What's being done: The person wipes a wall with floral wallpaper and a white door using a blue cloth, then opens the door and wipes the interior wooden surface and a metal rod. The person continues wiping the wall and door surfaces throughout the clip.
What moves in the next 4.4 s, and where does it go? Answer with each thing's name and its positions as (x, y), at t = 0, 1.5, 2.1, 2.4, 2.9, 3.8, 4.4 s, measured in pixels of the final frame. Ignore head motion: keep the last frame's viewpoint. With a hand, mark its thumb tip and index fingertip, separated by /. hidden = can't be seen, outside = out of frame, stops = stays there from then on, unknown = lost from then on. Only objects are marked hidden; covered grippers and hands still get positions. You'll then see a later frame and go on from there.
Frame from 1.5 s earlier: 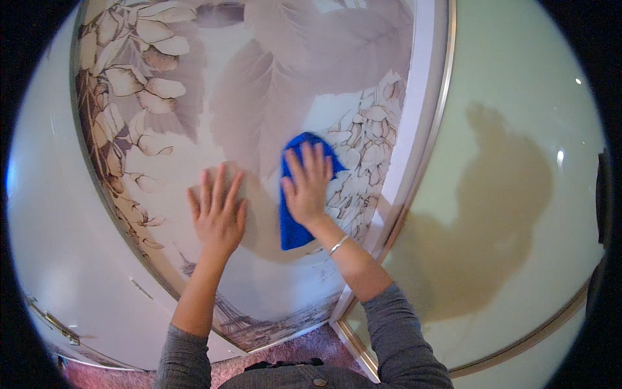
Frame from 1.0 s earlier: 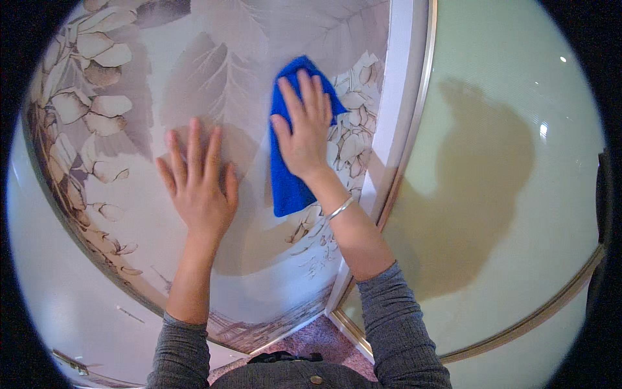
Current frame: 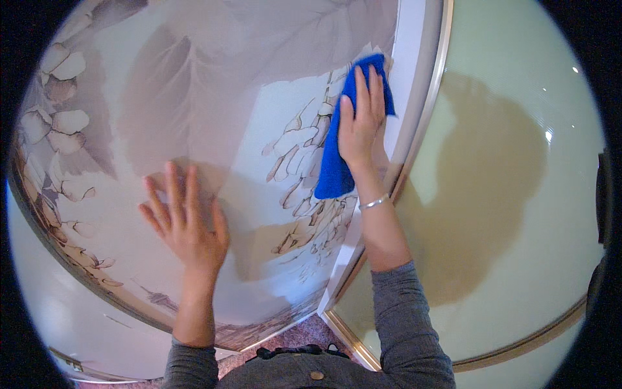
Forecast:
blue cloth: (352, 126) (307, 197) (279, 256) (294, 225) (288, 267) (268, 294) (256, 246)
left hand: (209, 201)/(196, 168) (238, 228)/(227, 204) (233, 271)/(230, 254) (237, 250)/(231, 230) (244, 279)/(247, 263) (232, 299)/(234, 284) (202, 281)/(196, 266)
right hand: (340, 100)/(354, 72) (286, 203)/(285, 181) (262, 261)/(262, 248) (279, 228)/(279, 211) (292, 257)/(310, 245) (282, 278)/(298, 274) (242, 253)/(245, 234)

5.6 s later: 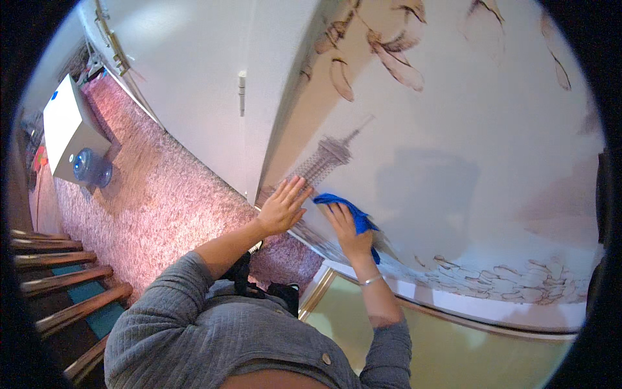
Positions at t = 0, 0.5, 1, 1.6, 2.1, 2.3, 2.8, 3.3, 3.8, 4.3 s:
blue cloth: (352, 219) (333, 180) (349, 212) (324, 223) (412, 268) (464, 324) (549, 319) (479, 332) (475, 382) outside
pale green sliding door: (447, 355) (447, 355) (447, 355) (447, 355) (447, 355) (447, 355) (447, 355) (447, 355) outside outside
left hand: (303, 208)/(309, 185) (290, 186)/(281, 154) (314, 210)/(310, 174) (308, 216)/(307, 189) (372, 248)/(388, 223) (393, 267)/(415, 249) (394, 269)/(418, 255) (378, 270)/(401, 255) (385, 272)/(405, 258) (376, 272)/(395, 260)
right hand: (340, 222)/(327, 204) (315, 186)/(306, 165) (335, 216)/(326, 197) (318, 233)/(312, 212) (402, 275)/(407, 263) (459, 328)/(472, 321) (557, 303)/(571, 302) (479, 329)/(492, 326) (486, 368)/(504, 367) outside

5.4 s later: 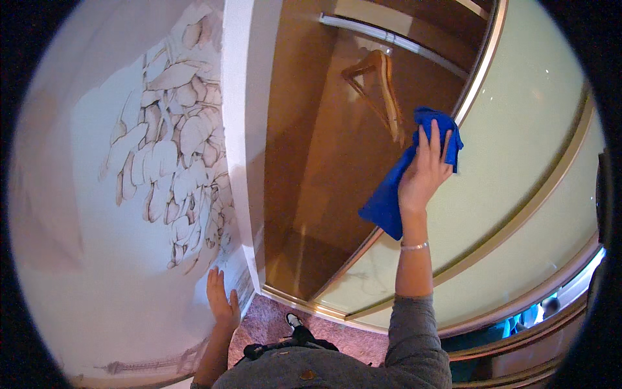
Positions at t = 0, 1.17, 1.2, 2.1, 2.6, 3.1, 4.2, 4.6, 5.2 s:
blue cloth: (413, 170) (468, 214) (470, 214) (445, 193) (361, 121) (289, 68) (300, 80) (305, 27) (357, 67)
pale green sliding door: (505, 199) (490, 239) (492, 238) (525, 199) stops
left hand: (232, 290)/(220, 273) (274, 258)/(270, 239) (279, 254)/(276, 235) (328, 201)/(326, 181) (267, 172)/(263, 143) (247, 155)/(241, 132) (258, 128)/(249, 103) (253, 126)/(248, 102) (291, 128)/(293, 106)
right hand: (428, 158)/(428, 132) (471, 211)/(470, 190) (473, 212)/(472, 191) (471, 182)/(474, 174) (370, 119)/(375, 108) (283, 60)/(287, 42) (293, 72)/(298, 57) (304, 11)/outside (363, 83)/(358, 61)

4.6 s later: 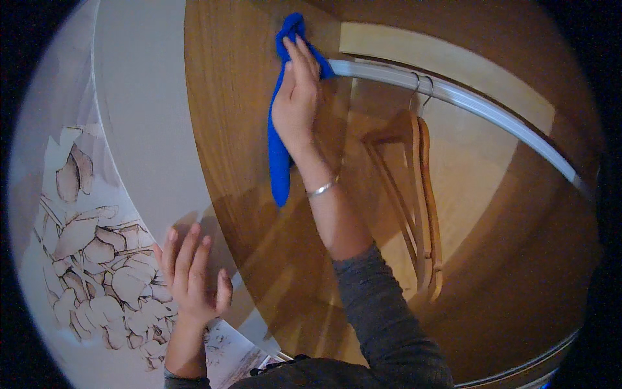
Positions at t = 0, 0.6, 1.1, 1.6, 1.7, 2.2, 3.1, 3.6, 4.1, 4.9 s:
blue cloth: (292, 92) (357, 222) (524, 200) (397, 105) (368, 102) (398, 126) (528, 179) (510, 183) (560, 214) (483, 157)
pair of wooden hangers: (413, 194) (413, 194) (419, 193) (376, 187) (368, 194) (361, 184) (342, 176) (334, 173) (344, 170) (344, 170)
left hand: (218, 269)/(205, 239) (272, 272)/(270, 246) (423, 155)/(425, 155) (383, 140)/(388, 146) (371, 136)/(377, 140) (379, 135)/(375, 139) (349, 142)/(351, 147) (304, 148)/(318, 144) (277, 179)/(276, 150) (425, 81)/(415, 62)
right hand: (287, 64)/(286, 39) (369, 256)/(361, 206) (543, 179)/(550, 141) (373, 42)/(357, 27) (339, 55)/(329, 49) (365, 55)/(373, 59) (542, 125)/(542, 126) (515, 118)/(517, 122) (585, 177)/(586, 173) (483, 100)/(489, 91)

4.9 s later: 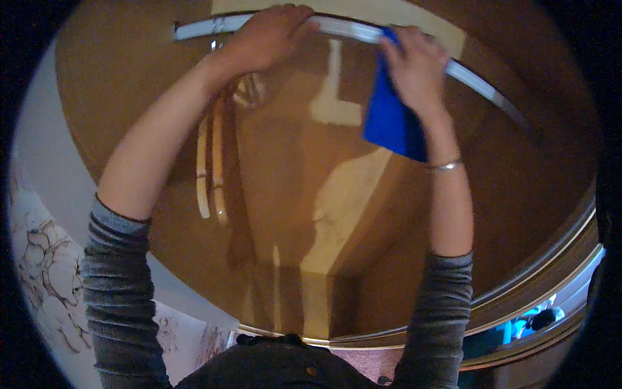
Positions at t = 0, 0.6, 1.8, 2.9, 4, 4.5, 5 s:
blue cloth: (394, 107) (474, 133) (331, 71) (295, 110) (202, 202) (203, 210) (199, 216)
pair of wooden hangers: (216, 146) (216, 146) (204, 150) (157, 146) (149, 128) stops
left hand: (308, 29)/(300, 11) (471, 96)/(479, 77) (261, 49)/outside (185, 42)/(198, 8) (208, 254)/(200, 222) (182, 281)/(168, 260) (195, 278)/(182, 257)
right hand: (390, 42)/(401, 34) (506, 86)/(501, 85) (315, 7)/(329, 5) (305, 69)/(306, 57) (188, 214)/(195, 193) (198, 191)/(206, 177) (199, 199)/(206, 187)

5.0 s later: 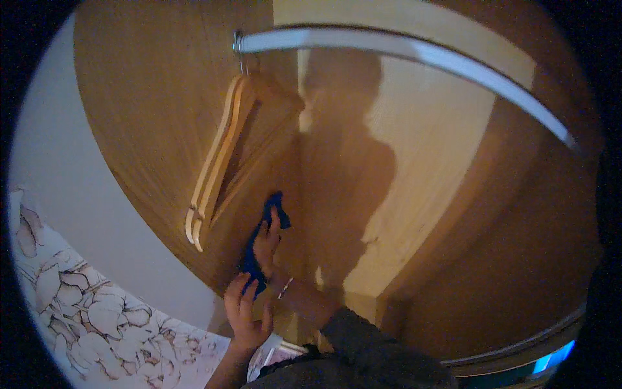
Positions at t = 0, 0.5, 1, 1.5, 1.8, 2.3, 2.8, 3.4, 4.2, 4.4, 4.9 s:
blue cloth: (264, 238) (307, 251) (355, 182) (336, 101) (352, 115) (403, 126) (422, 121) (369, 116) (389, 120) (383, 130) (389, 122)
left hand: (267, 302)/(257, 283) (277, 309)/(269, 292) (243, 324)/(231, 308) (260, 318)/(248, 299) (295, 299)/(291, 280) (290, 296)/(285, 278) (328, 213)/(323, 185) (349, 148)/(343, 120) (378, 129)/(383, 109) (372, 135)/(377, 114) (372, 142)/(373, 122)
right hand: (265, 222)/(272, 210) (323, 223)/(324, 217) (368, 155)/(372, 146) (320, 92)/(318, 78) (340, 120)/(336, 103) (382, 120)/(397, 102) (410, 106)/(422, 86) (356, 114)/(354, 92) (401, 107)/(405, 87) (396, 118)/(396, 96) (389, 131)/(392, 107)

